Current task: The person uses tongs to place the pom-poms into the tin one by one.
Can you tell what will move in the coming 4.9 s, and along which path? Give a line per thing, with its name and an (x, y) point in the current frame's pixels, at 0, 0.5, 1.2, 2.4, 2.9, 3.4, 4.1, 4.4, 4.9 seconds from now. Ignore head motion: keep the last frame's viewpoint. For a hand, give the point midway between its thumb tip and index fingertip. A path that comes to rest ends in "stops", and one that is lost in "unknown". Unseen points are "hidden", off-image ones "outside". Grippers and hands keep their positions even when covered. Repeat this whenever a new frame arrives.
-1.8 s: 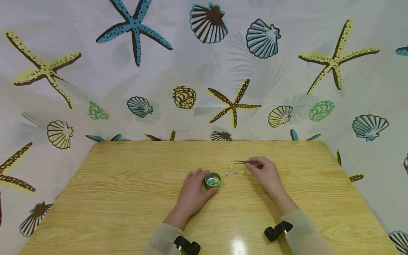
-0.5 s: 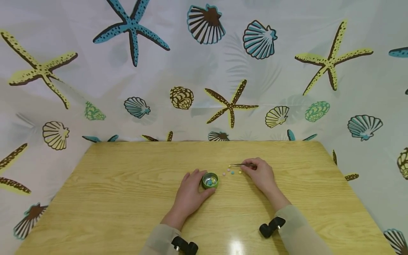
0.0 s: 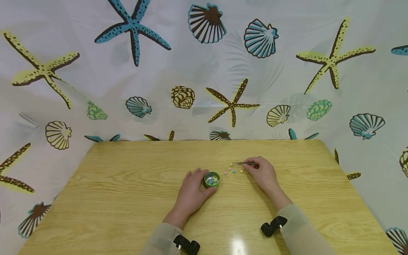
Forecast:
metal tweezers: (246, 164) (247, 162) (246, 163) (233, 173) (232, 174) (233, 173) (246, 166) (254, 166) (258, 166)
yellow pom-pom: (231, 165) (232, 165) (230, 163) (218, 174) (216, 178) hidden hidden hidden hidden
right hand: (229, 160) (231, 158) (229, 159) (218, 169) (217, 170) (219, 168) (231, 162) (235, 162) (239, 162)

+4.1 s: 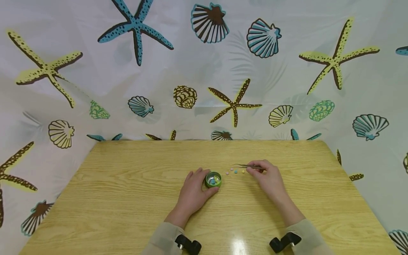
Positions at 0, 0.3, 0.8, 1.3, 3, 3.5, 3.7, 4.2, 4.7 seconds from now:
metal tweezers: (248, 166) (255, 166) (260, 167) (260, 168) (260, 170) (256, 170) (251, 171) (237, 174) (234, 176)
yellow pom-pom: (244, 171) (244, 171) (244, 171) (244, 171) (244, 170) (240, 169) (235, 171) (221, 175) (217, 178)
right hand: (233, 162) (237, 162) (241, 162) (241, 164) (241, 165) (238, 166) (235, 166) (222, 169) (218, 171)

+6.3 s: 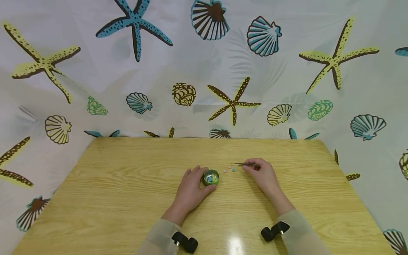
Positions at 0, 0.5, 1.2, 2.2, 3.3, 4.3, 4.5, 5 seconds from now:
metal tweezers: (245, 164) (245, 165) (245, 165) (245, 165) (242, 166) (232, 171) stops
peach pom-pom: (229, 167) (229, 167) (229, 167) (230, 166) (226, 166) (217, 173) (215, 174) (215, 177)
right hand: (229, 161) (228, 161) (228, 162) (229, 161) (226, 162) (217, 167) stops

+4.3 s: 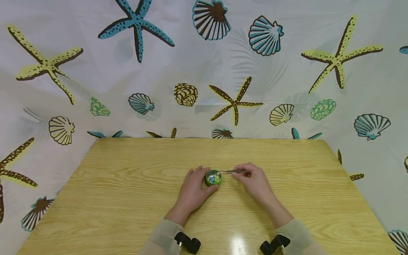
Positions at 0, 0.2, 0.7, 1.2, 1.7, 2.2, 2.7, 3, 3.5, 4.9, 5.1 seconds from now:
metal tweezers: (235, 171) (233, 172) (233, 172) (236, 170) (240, 167) (249, 164) (251, 166) (252, 167) (251, 167) (248, 168) (245, 169)
right hand: (219, 167) (218, 168) (218, 168) (220, 167) (224, 163) (232, 161) (233, 162) (234, 163) (234, 164) (232, 164) (229, 165)

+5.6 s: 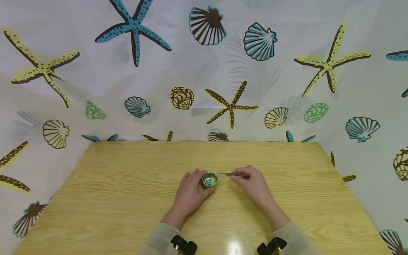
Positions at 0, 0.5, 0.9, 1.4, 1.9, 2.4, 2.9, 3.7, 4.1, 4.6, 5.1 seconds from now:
pink pom-pom: (223, 174) (223, 174) (223, 174) (223, 174) (223, 174) (223, 174) (224, 174) (223, 172) (223, 171) (220, 172) (214, 176)

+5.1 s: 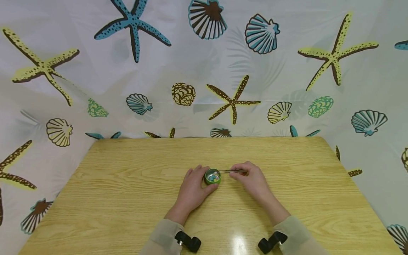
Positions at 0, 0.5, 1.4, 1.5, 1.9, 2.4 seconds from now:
metal tweezers: (232, 171) (232, 170) (250, 163) (252, 163) (260, 162) (260, 163)
right hand: (217, 167) (217, 166) (232, 159) (234, 158) (241, 157) (242, 158)

